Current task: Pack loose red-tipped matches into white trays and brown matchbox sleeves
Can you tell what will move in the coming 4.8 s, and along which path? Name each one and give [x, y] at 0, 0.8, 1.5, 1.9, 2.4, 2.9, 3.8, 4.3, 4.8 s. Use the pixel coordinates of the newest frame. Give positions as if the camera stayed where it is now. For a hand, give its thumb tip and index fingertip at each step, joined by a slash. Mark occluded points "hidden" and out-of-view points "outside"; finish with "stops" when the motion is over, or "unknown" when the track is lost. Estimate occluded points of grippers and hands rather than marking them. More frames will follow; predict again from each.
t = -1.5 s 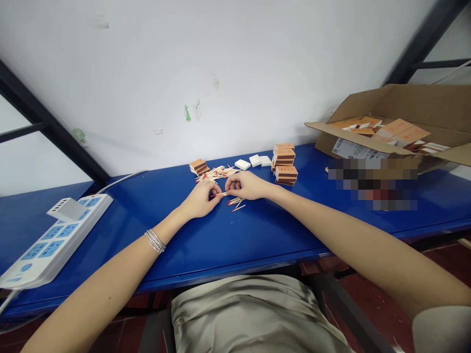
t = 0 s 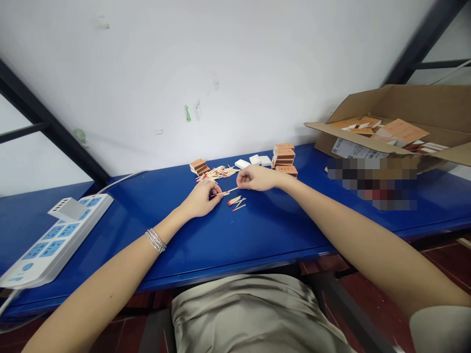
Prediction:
right hand: [240, 190]/[240, 190] [235, 191]/[233, 192] [230, 193]/[229, 194] [234, 190]/[232, 192] [233, 192]/[231, 193] stops

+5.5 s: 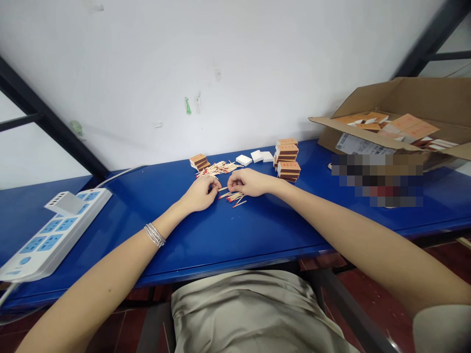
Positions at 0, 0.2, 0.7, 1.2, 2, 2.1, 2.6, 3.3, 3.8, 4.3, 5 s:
left hand: [216, 189]/[221, 190] [218, 189]/[221, 190] [216, 189]/[221, 190] [216, 188]/[220, 189] [210, 191]/[214, 189] [212, 191]/[216, 191] [220, 199]/[226, 195] [213, 190]/[218, 186] [213, 189]/[218, 185] [208, 187]/[215, 181] [211, 185]/[213, 176]
right hand: [236, 188]/[231, 192] [234, 185]/[229, 187] [233, 187]/[230, 189] [232, 187]/[227, 189] [230, 190]/[224, 193] [232, 191]/[226, 192] [244, 209]/[235, 195] [235, 174]/[230, 170] [236, 173]/[231, 172] [234, 181]/[230, 184] [226, 182]/[223, 182]

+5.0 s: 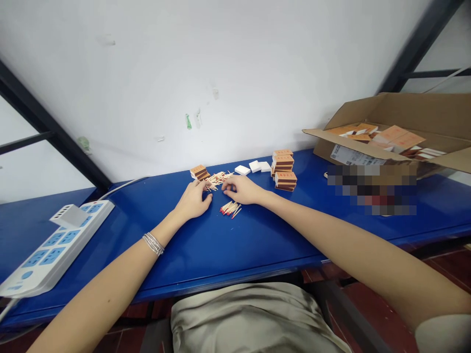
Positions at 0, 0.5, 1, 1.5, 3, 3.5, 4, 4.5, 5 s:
left hand: [211, 195]/[213, 186] [211, 194]/[213, 187] [243, 216]/[234, 205] [232, 209]/[233, 201] [200, 192]/[205, 190] [205, 194]/[206, 191] [203, 193]/[205, 195] [214, 193]/[214, 194] [203, 196]/[204, 198]
right hand: [226, 192]/[223, 192] [221, 187]/[221, 190] [225, 190]/[224, 191] [234, 179]/[233, 180] [217, 193]/[217, 193] [223, 185]/[223, 189] [231, 196]/[230, 198] [223, 192]/[222, 192] [231, 201]/[229, 204]

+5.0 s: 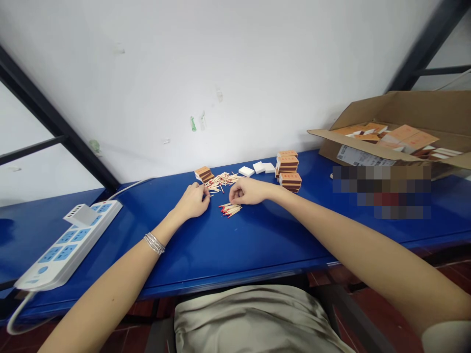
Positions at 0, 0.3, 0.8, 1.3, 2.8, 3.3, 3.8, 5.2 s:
left hand: [208, 197]/[208, 199] [219, 198]/[219, 202] [207, 193]/[209, 193] [219, 201]/[221, 203] [210, 193]/[214, 188] [210, 189]/[211, 189] [212, 188]/[213, 189] [219, 192]/[221, 191]
right hand: [235, 202]/[233, 205] [231, 197]/[229, 197] [238, 197]/[235, 199] [234, 197]/[228, 198] [243, 199]/[233, 204] [242, 200]/[233, 204] [238, 197]/[230, 198] [226, 192]/[226, 192]

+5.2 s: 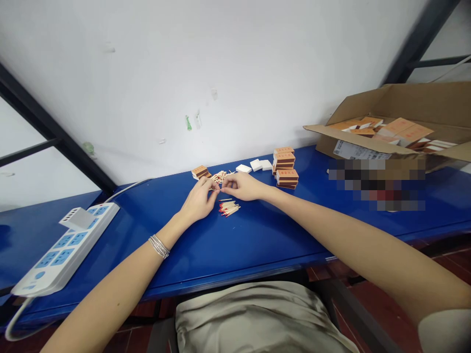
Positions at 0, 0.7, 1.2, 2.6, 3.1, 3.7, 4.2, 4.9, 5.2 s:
left hand: [217, 191]/[218, 190] [208, 190]/[208, 191] [216, 189]/[217, 190] [216, 192]/[217, 190] [212, 191]/[213, 192] [215, 193]/[216, 192] [224, 199]/[223, 195] [230, 213]/[231, 202] [226, 213]/[229, 202]
right hand: [223, 191]/[224, 191] [230, 197]/[230, 198] [226, 187]/[227, 188] [229, 199]/[228, 199] [229, 198]/[227, 199] [228, 188]/[229, 190] [233, 198]/[232, 200] [246, 173]/[245, 172] [248, 171]/[246, 172]

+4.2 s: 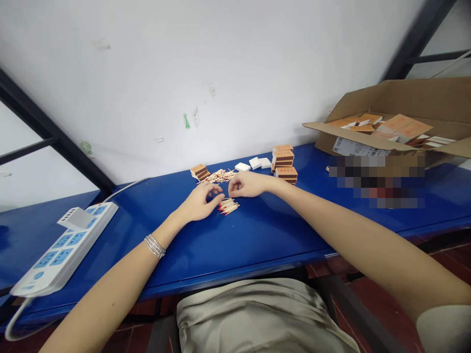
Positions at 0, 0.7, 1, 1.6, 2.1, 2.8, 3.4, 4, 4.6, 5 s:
bundle of red-tipped matches: [229, 206] [228, 206] [224, 205] [216, 203] [220, 203] [220, 203] [219, 202] [218, 200] [220, 199] [222, 197]
white matchbox tray: [242, 167] [239, 167] [239, 164] [236, 208] [234, 215] stops
left hand: [223, 198]/[222, 193] [229, 212]/[230, 200] [225, 211]/[228, 201] [217, 208]/[219, 201] [224, 211]/[221, 197] [221, 209]/[218, 203] [221, 207]/[219, 201] [219, 204]/[219, 202] [219, 201]/[221, 198] [222, 202]/[223, 198]
right hand: [232, 197]/[231, 199] [245, 172]/[244, 170] [247, 169]/[245, 170] [241, 218]/[234, 204] [226, 203]/[225, 195] [229, 202]/[224, 198] [221, 209]/[218, 199] [221, 203]/[222, 200] stops

